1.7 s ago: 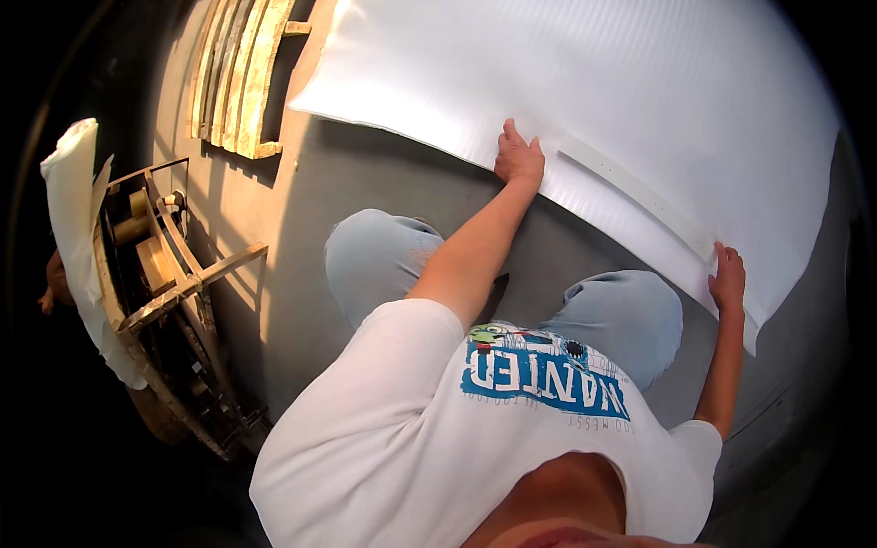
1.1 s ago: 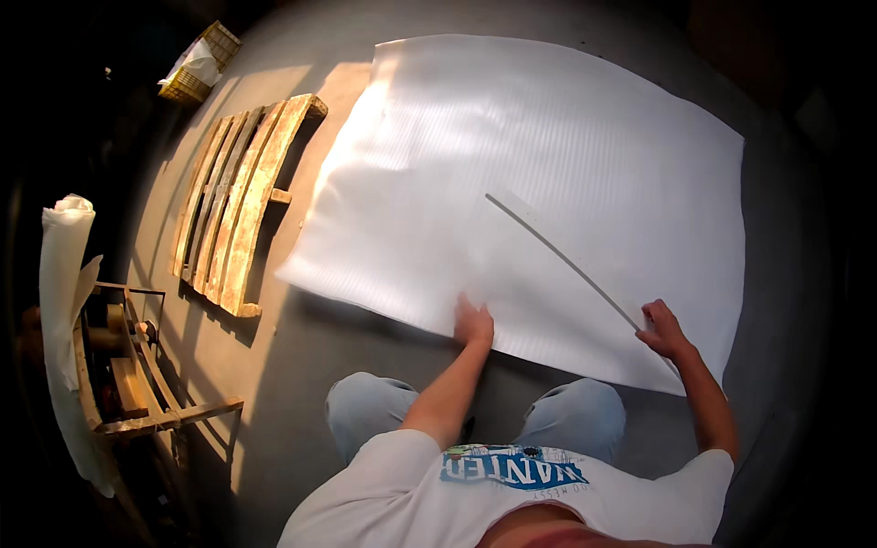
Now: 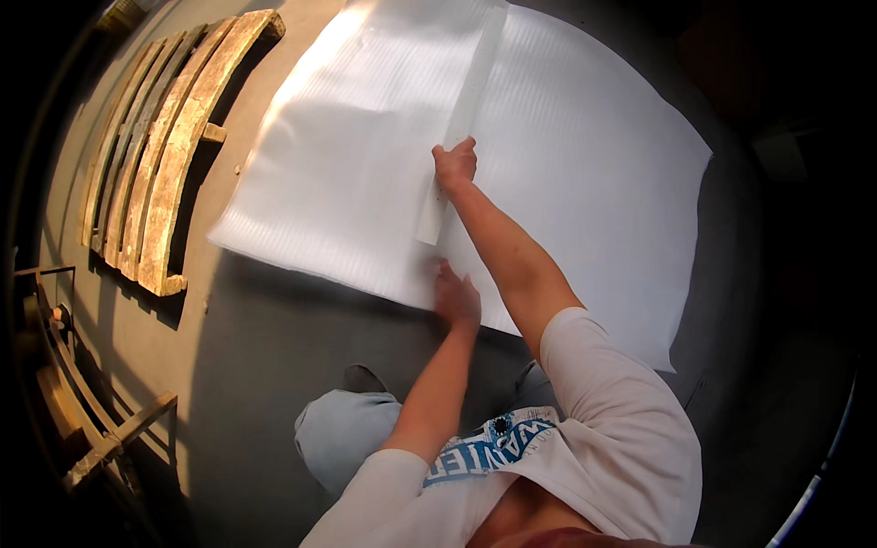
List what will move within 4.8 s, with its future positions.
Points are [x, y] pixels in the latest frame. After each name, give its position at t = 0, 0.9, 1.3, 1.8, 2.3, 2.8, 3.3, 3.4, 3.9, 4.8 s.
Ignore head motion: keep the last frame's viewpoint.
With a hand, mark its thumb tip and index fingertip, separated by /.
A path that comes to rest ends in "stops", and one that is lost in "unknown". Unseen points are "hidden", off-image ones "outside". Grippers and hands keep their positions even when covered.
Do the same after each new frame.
long white slat: [467, 103] [466, 123] [464, 98] [454, 128] [472, 101] [522, 113] [532, 116] [556, 131] [645, 212] [649, 209]
left hand: [468, 279]/[444, 264] [482, 272]/[470, 276] [473, 267]/[459, 271] [470, 277]/[445, 261] [472, 272]/[448, 254] [457, 267]/[432, 251] [445, 269]/[420, 254] [453, 265]/[426, 246] [438, 274]/[413, 255] [434, 271]/[411, 252]
right hand: [434, 148]/[466, 144] [392, 194]/[415, 185] [404, 204]/[433, 203] [413, 190]/[436, 202] [435, 181]/[450, 186] [531, 215]/[536, 216] [537, 223]/[541, 225] [555, 235]/[557, 237] [604, 290]/[605, 291] [616, 281]/[629, 280]

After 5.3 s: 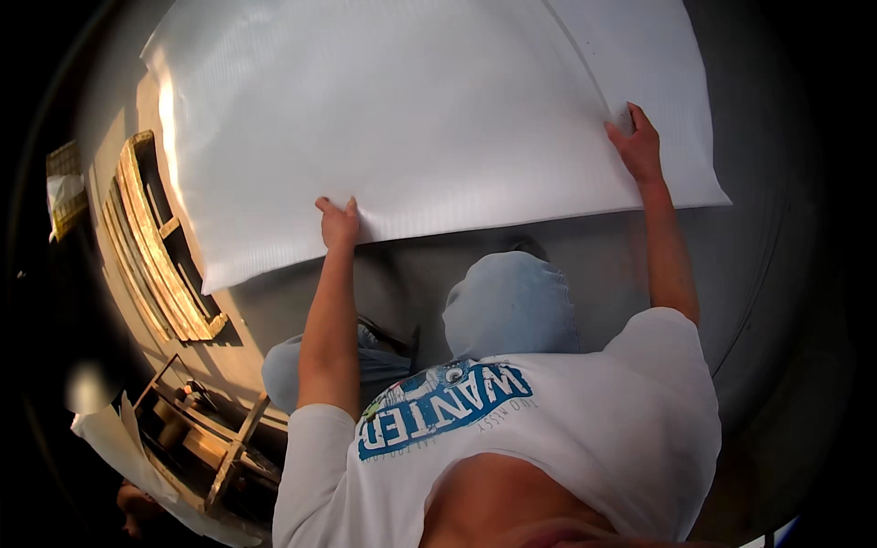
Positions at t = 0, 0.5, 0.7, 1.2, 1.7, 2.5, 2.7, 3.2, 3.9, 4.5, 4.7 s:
long white slat: [575, 41] [526, 169] [535, 179] [535, 180] [566, 192] [573, 187] [569, 186] [533, 185] [526, 183] [530, 185] [541, 177]
right hand: [608, 123]/[624, 104] [684, 182]/[671, 160] [680, 177]/[665, 154] [616, 183]/[598, 160] [604, 195]/[595, 185] [615, 191]/[604, 182] [617, 191]/[605, 179] [522, 202]/[509, 178] [519, 200]/[507, 178] [546, 199]/[525, 173] [621, 186]/[602, 165]

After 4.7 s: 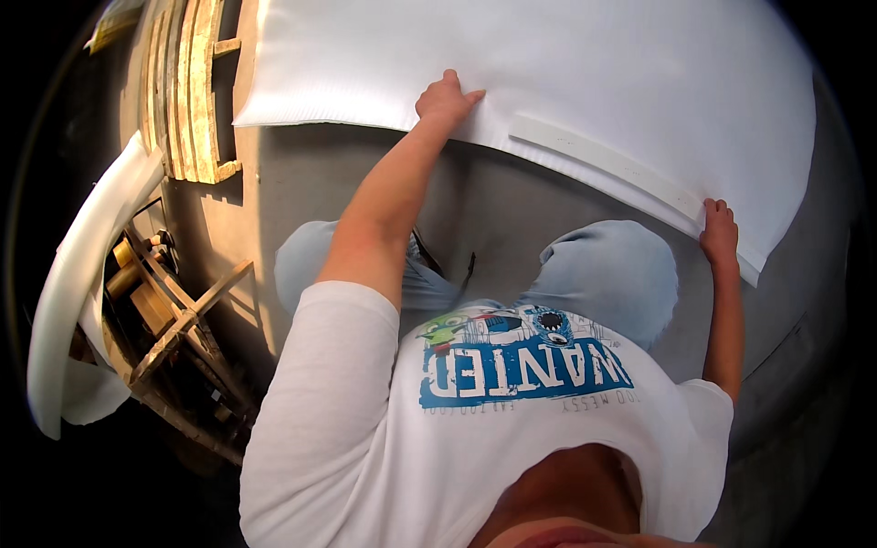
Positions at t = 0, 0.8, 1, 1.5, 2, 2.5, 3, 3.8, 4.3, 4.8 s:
long white slat: [650, 179] [650, 178] [649, 177] [665, 194] [669, 198] [667, 198] [671, 200] [651, 179] [655, 183] [656, 190]
left hand: [483, 95]/[453, 91] [481, 92]/[452, 86] [485, 95]/[454, 86] [475, 87]/[449, 85] [466, 88]/[442, 87] [470, 89]/[445, 87] [475, 94]/[449, 91] [480, 94]/[459, 91] [477, 88]/[456, 86] [468, 86]/[448, 86]
right hand: [711, 227]/[706, 202] [702, 220]/[702, 199] [693, 219]/[695, 196] [694, 219]/[691, 199] [685, 208]/[684, 198] [683, 207]/[684, 198] [685, 208]/[686, 198] [652, 194]/[650, 171] [656, 191]/[651, 172] [661, 196]/[656, 184]

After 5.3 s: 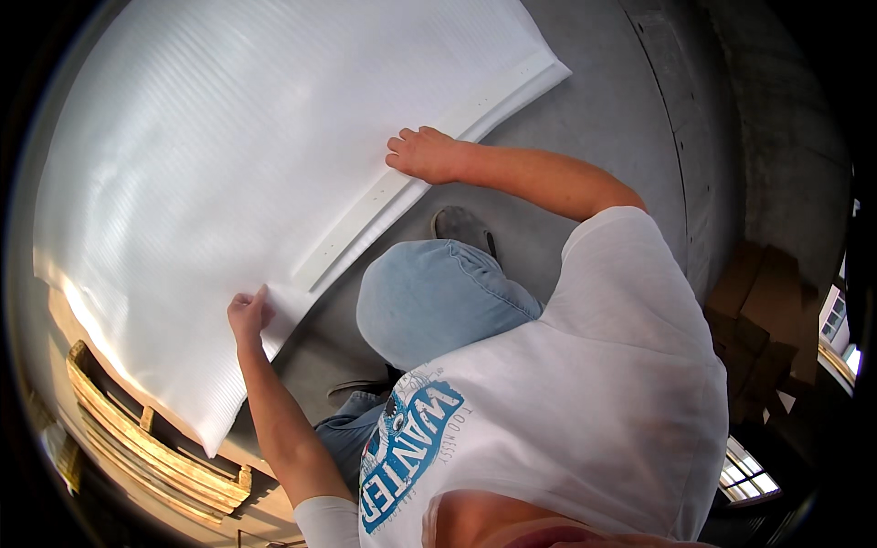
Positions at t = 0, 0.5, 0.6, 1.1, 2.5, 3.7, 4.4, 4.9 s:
long white slat: [414, 163] [413, 165] [414, 164] [420, 157] [426, 149] [160, 162] [148, 142] [164, 171]
left hand: [264, 285]/[257, 302] [264, 285]/[257, 302] [263, 285]/[257, 302] [263, 286]/[257, 302] [273, 292]/[286, 312] [288, 277]/[300, 290] [292, 267]/[304, 285] [293, 271]/[300, 285]
right hand: [417, 163]/[406, 161] [419, 160]/[406, 160] [422, 158]/[409, 156] [428, 154]/[417, 154] [457, 121]/[436, 119] [180, 201]/[185, 159] [153, 171]/[161, 132] [162, 181]/[172, 134]

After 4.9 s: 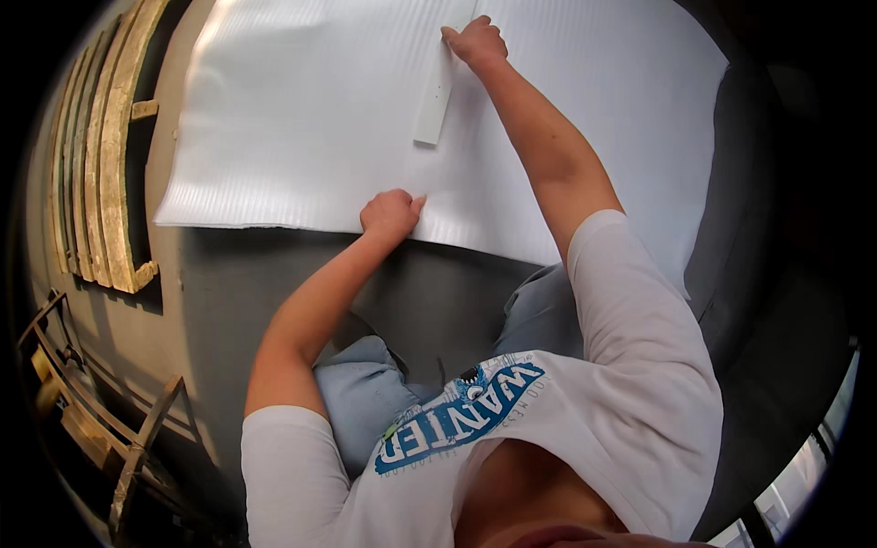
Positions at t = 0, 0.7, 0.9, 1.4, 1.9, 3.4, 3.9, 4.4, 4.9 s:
long white slat: [451, 27] [447, 7] [483, 6] [537, 26] [533, 49] [436, 55] [432, 73] [450, 18] [448, 5]
right hand: [445, 30]/[486, 24] [424, 65]/[464, 41] [443, 63]/[470, 56] [525, 82]/[530, 82] [519, 108]/[528, 104] [424, 58]/[470, 35] [421, 59]/[470, 36] [419, 68]/[456, 57] [416, 69]/[454, 60]

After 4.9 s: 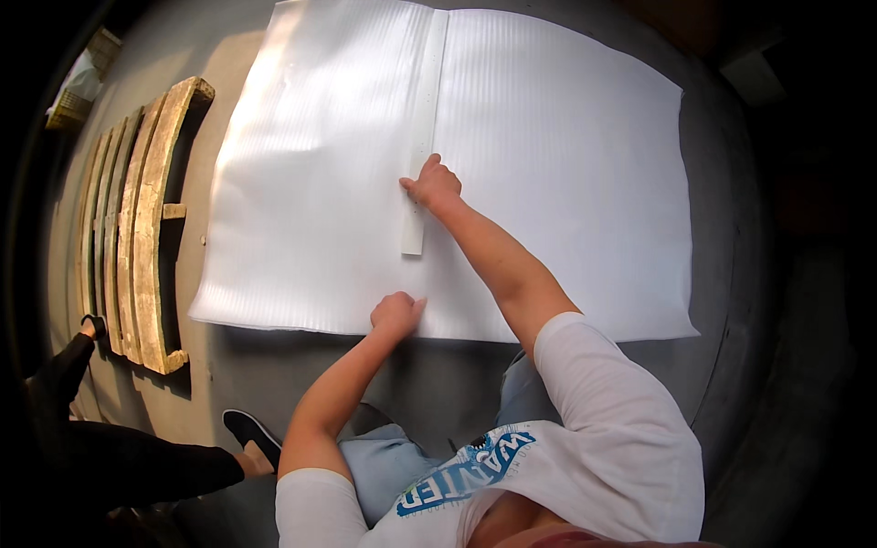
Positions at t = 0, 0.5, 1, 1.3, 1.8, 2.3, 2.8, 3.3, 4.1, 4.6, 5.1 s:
long white slat: [423, 121] [423, 124] [421, 119] [421, 120] [416, 125] [408, 157] [424, 140] [558, 250] [616, 306] [598, 307] [590, 309]
left hand: [426, 303]/[412, 315] [424, 297]/[414, 317] [425, 298]/[414, 318] [424, 299]/[413, 318] [424, 297]/[413, 318] [423, 299]/[411, 320] [426, 297]/[416, 319] [417, 296]/[404, 318] [399, 296]/[386, 318] [406, 295]/[393, 316] [418, 298]/[402, 320]
right hand: [406, 183]/[438, 170] [405, 181]/[440, 167] [404, 182]/[434, 167] [399, 184]/[427, 168] [400, 184]/[427, 174] [446, 300]/[449, 292] [397, 196]/[429, 186] [577, 280]/[590, 256] [623, 309]/[621, 305] [623, 316]/[619, 300] [626, 317]/[620, 297]

